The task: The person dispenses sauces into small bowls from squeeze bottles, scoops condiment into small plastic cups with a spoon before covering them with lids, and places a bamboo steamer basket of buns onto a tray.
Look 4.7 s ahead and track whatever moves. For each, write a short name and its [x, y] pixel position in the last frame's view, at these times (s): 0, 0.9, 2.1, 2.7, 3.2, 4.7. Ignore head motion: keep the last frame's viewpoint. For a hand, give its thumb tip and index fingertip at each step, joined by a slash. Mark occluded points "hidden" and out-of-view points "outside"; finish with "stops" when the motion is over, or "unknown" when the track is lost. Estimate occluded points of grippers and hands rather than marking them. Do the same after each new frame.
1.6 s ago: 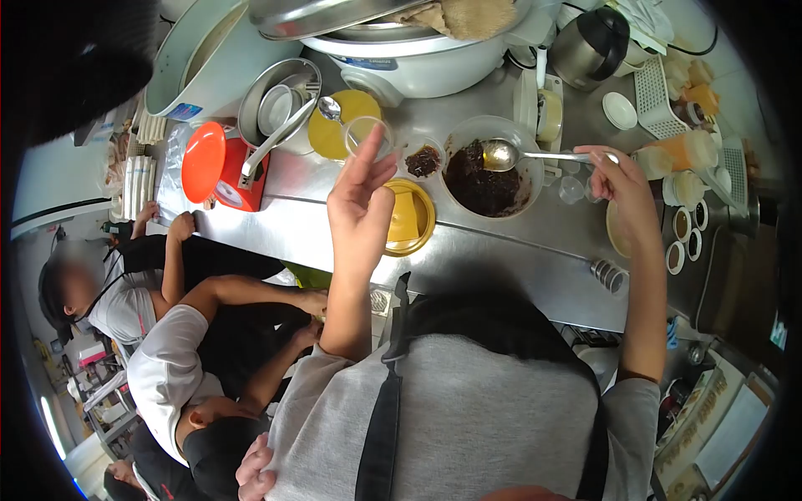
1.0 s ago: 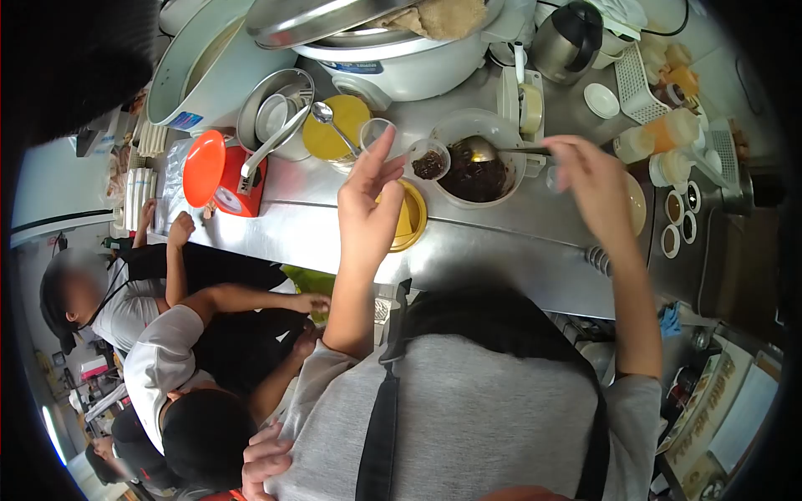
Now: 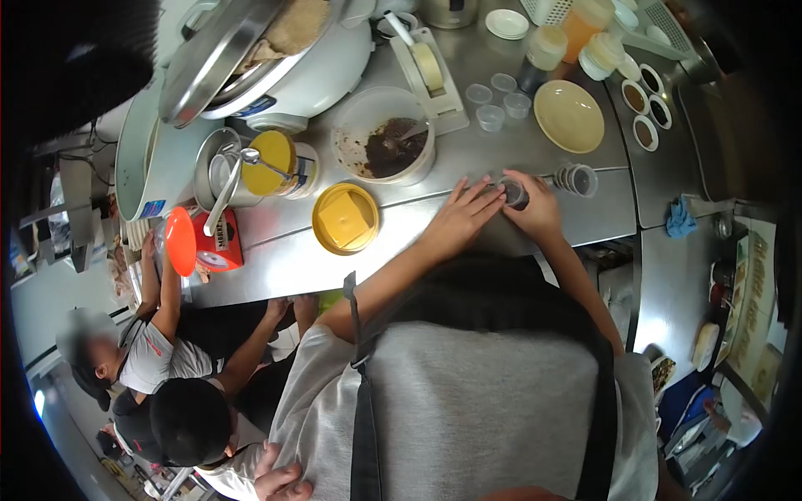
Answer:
metal spoon: [411, 134] [411, 134] [384, 131] [395, 121] [400, 137] [428, 125]
small clear plastic cup with hinged lid: [514, 194] [511, 189] [498, 178] stops
small clear plastic cup with hinged lid: [490, 118] [490, 118] [316, 229] [276, 171] [281, 168] [310, 166]
left hand: [475, 224]/[504, 197] [489, 212]/[506, 193] [339, 245]/[311, 196] [266, 159]/[247, 144] [267, 181]/[250, 168] [285, 181]/[267, 153]
right hand: [507, 203]/[510, 169] [509, 183]/[506, 173] [386, 113]/[389, 108] [386, 122]/[389, 118] [370, 123]/[387, 127] [465, 80]/[455, 97]

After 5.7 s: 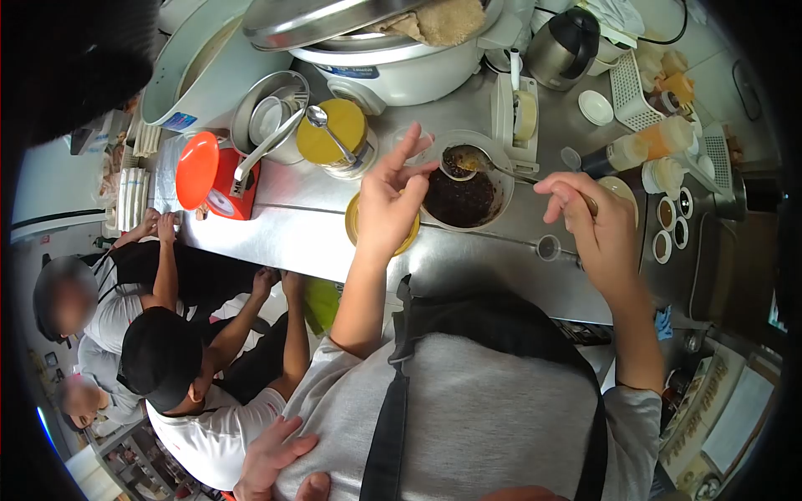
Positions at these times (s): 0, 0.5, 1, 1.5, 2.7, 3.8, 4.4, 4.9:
metal spoon: [506, 172] [521, 166] [475, 200] stops
small clear plastic cup with hinged lid: [459, 163] [443, 174] [505, 222] [540, 249] [530, 242] stops
bamboo steamer of buns on a white plate: hidden hidden hidden [302, 266] [302, 266] [302, 266] [302, 266] [252, 279]
left hand: [419, 177]/[414, 127] [402, 186]/[398, 140] [458, 209]/[472, 166] [523, 238]/[534, 212] [517, 259]/[539, 240] [431, 306]/[445, 310] [287, 260]/[273, 257] [285, 246]/[281, 240]
right hand: [561, 191]/[546, 187] [595, 159]/[571, 167] [546, 249]/[542, 206] [557, 257]/[577, 215] [539, 236]/[537, 233] [608, 168]/[608, 169] [674, 189]/[697, 193] [653, 175]/[672, 175]

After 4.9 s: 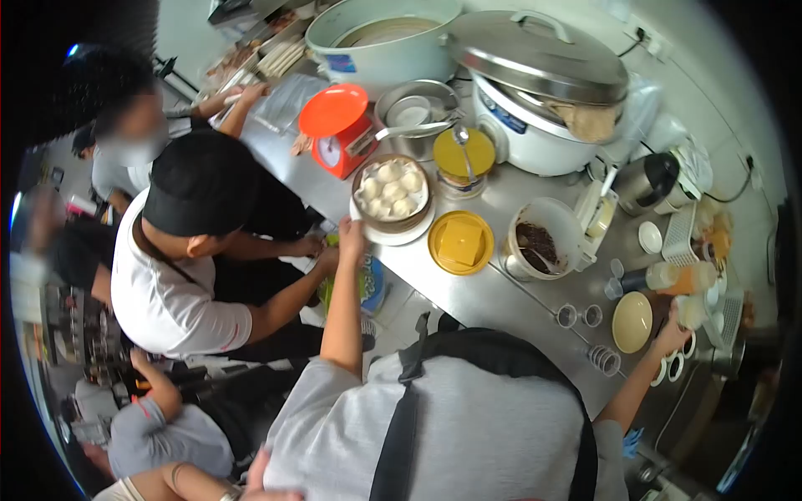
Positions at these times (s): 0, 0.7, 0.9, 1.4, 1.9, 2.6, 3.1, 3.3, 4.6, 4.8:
bamboo steamer of buns on a white plate: [392, 194] [375, 150] [523, 223] [690, 367] [705, 430] [716, 418] [723, 381] [724, 345] [704, 433] [700, 427]
squeeze bottle wrapped in white paper: [685, 312] [731, 336] [720, 325] [727, 404] [725, 447] [740, 431] [727, 412] [716, 364] [672, 309] [672, 309]
left hand: [358, 220]/[356, 214] [335, 222]/[335, 199] [397, 219]/[408, 199] [627, 327]/[631, 292] [670, 395]/[676, 367] [688, 380]/[693, 358] [691, 349]/[694, 324] [683, 323]/[684, 294] [666, 437]/[666, 431] [647, 445]/[644, 441]
right hand: [676, 302]/[690, 308] [718, 331]/[734, 329] [695, 329]/[726, 321] [723, 410]/[741, 388] [723, 451]/[735, 438] unknown

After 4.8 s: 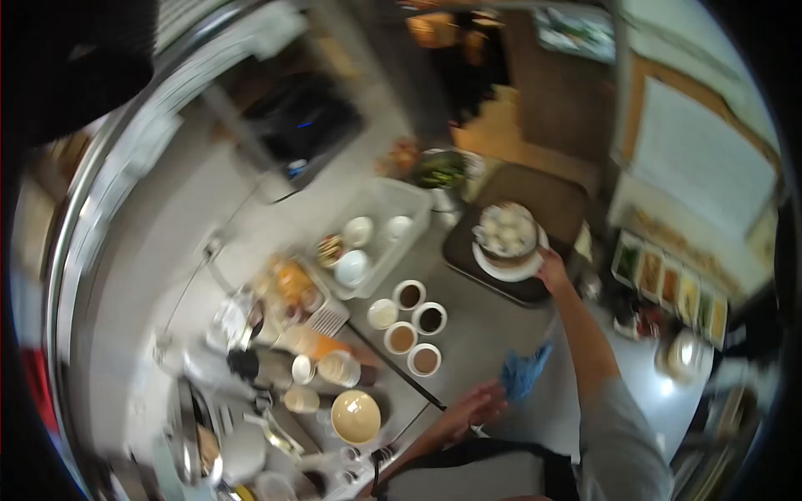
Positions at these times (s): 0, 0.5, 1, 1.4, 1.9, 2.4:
left hand: [485, 394]/[493, 381] [482, 397]/[487, 380] [494, 415]/[501, 399] [490, 420]/[495, 405] [351, 290]/[360, 276] [369, 385]/[371, 368]
right hand: [540, 246]/[535, 244] [588, 249]/[589, 257] [695, 248]/[696, 239] [702, 243]/[703, 237] [699, 253]/[700, 242] [439, 315]/[438, 287]

